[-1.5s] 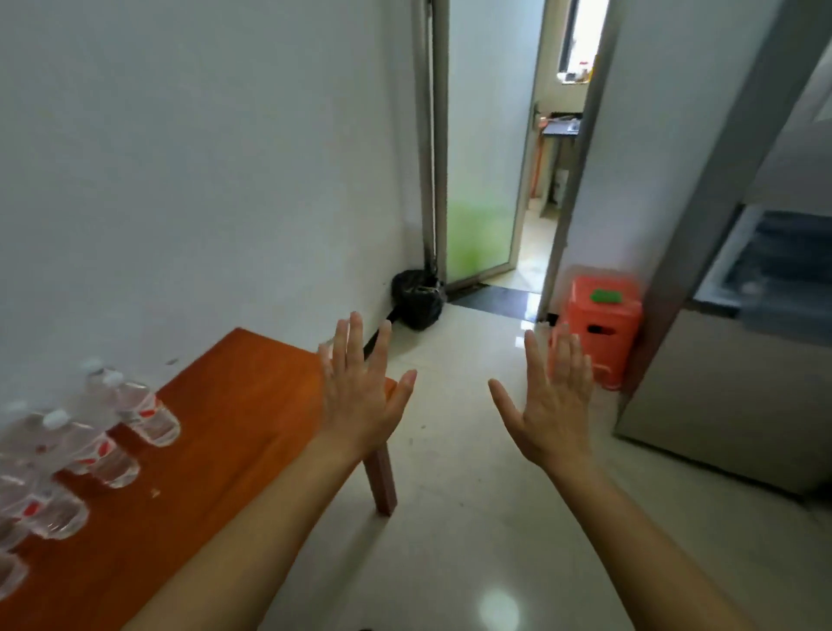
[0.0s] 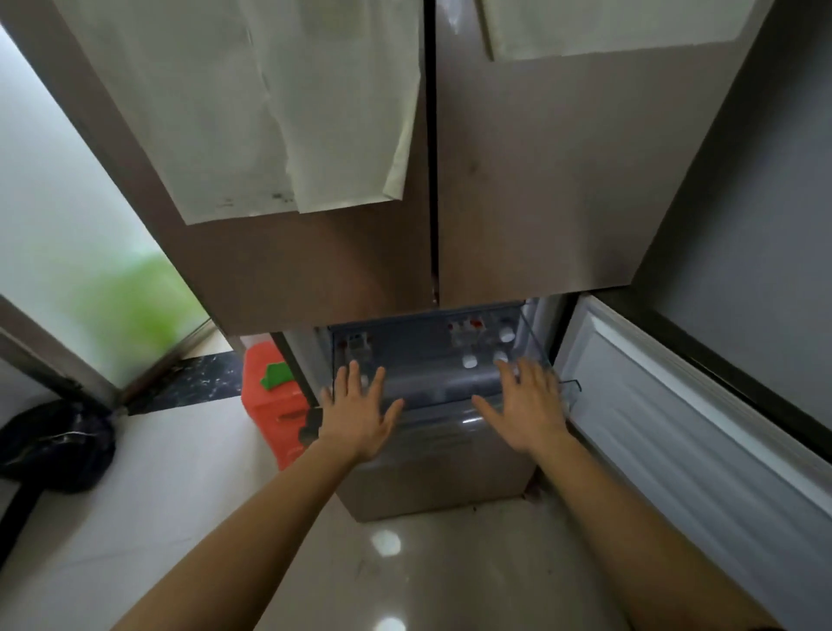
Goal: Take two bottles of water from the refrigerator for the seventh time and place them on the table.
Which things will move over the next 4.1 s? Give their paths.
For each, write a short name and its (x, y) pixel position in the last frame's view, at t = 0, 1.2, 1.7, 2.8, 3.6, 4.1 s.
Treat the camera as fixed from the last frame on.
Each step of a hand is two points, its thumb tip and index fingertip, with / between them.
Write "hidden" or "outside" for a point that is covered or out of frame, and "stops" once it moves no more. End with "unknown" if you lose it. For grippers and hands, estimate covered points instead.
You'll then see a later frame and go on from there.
clear water bottle with white cap: (358, 350) (369, 369) (379, 383) (322, 399) hidden hidden
clear water bottle with white cap: (467, 337) (453, 356) (463, 368) (415, 380) hidden hidden
left hand: (400, 397)/(379, 362) (385, 401)/(377, 385) (383, 350)/(369, 349) (355, 410)/(310, 381) unknown
right hand: (477, 393)/(501, 359) (457, 402)/(451, 396) (452, 337)/(467, 338) (412, 408)/(408, 359) unknown

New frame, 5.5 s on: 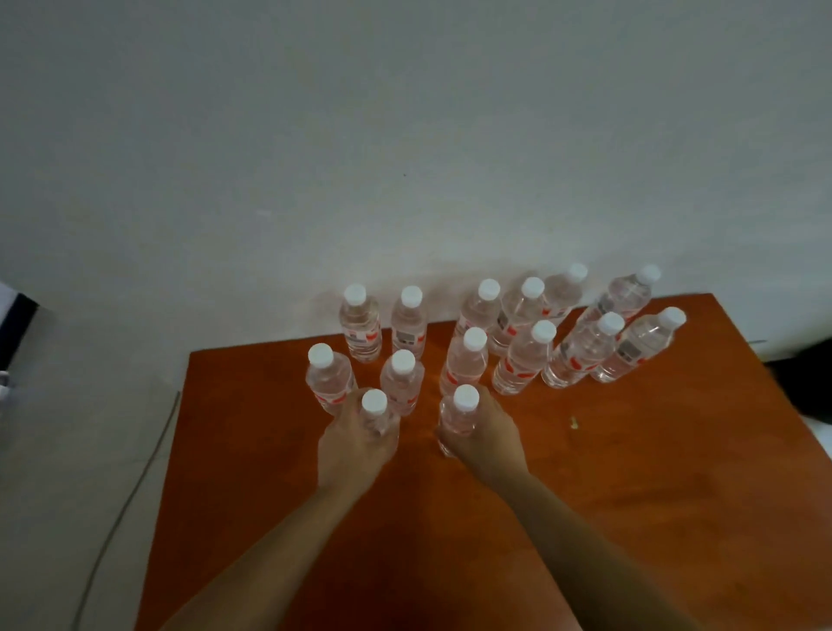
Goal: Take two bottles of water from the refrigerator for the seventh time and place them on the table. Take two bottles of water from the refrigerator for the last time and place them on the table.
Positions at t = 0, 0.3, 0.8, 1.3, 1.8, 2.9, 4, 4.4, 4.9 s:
clear water bottle with white cap: (378, 416) (379, 418) (386, 392) stops
clear water bottle with white cap: (458, 419) (463, 419) (484, 431) stops
left hand: (400, 415)/(375, 395) (400, 424)/(374, 393) (518, 417)/(471, 368) outside unknown
right hand: (434, 432)/(458, 387) (438, 426)/(469, 384) (662, 497)/(705, 444) unknown

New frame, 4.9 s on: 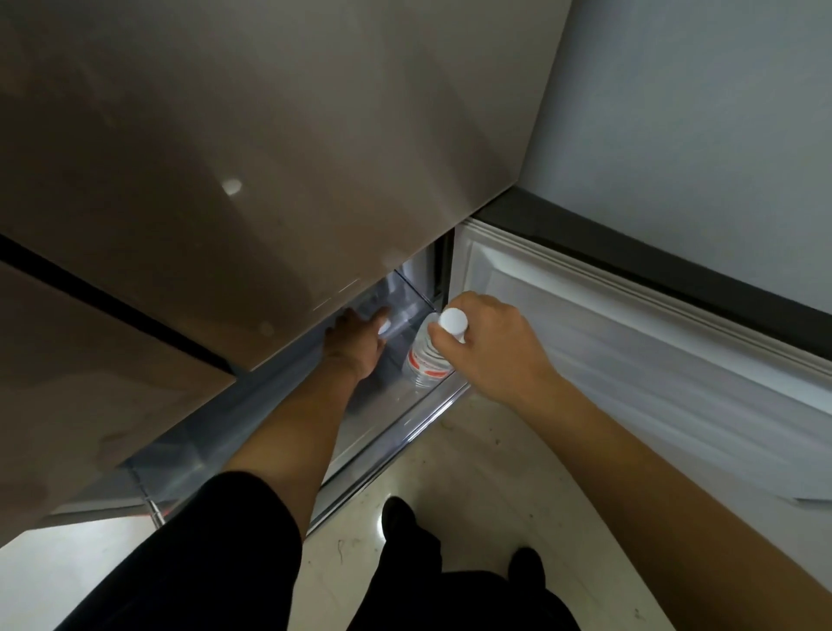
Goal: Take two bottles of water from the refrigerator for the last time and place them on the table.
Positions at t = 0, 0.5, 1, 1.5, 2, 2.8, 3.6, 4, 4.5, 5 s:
clear water bottle with white cap: (377, 319) (310, 352) (285, 460) (264, 526) hidden hidden hidden hidden hidden hidden
clear water bottle with white cap: (433, 349) (419, 350) (425, 350) (402, 380) outside hidden hidden hidden hidden hidden
left hand: (383, 342)/(383, 311) (310, 371)/(301, 352) (297, 414)/(259, 394) (305, 433)/(265, 423) unknown
right hand: (431, 325)/(451, 312) (395, 343)/(425, 300) (402, 369)/(422, 316) (383, 389)/(368, 337) outside unknown

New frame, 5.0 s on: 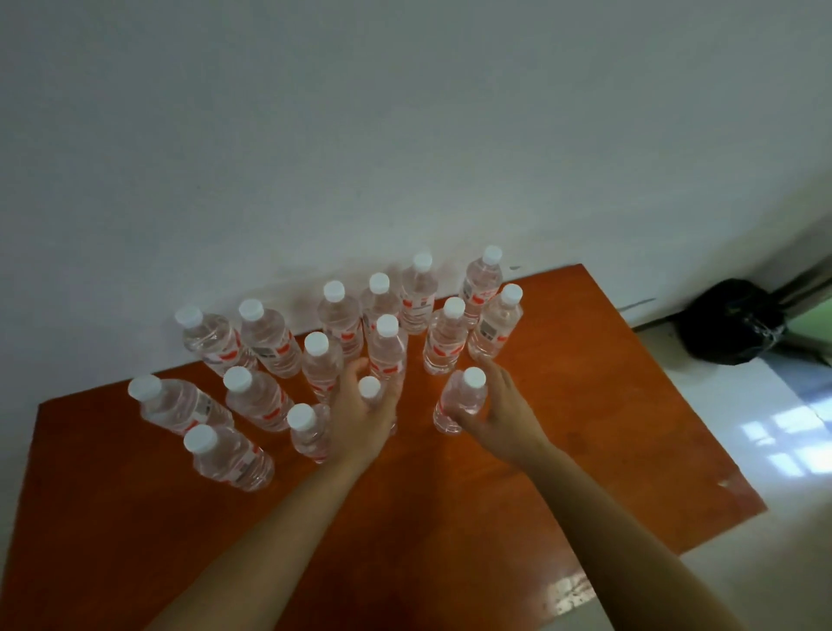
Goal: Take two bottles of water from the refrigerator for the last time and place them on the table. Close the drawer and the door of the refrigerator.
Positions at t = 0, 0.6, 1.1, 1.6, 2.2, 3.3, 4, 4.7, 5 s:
clear water bottle with white cap: (377, 406) (632, 624) hidden hidden hidden hidden hidden hidden hidden
clear water bottle with white cap: (460, 401) outside hidden hidden hidden hidden hidden hidden hidden
left hand: (399, 373)/(374, 358) outside outside unknown
right hand: (444, 403)/(476, 350) outside unknown

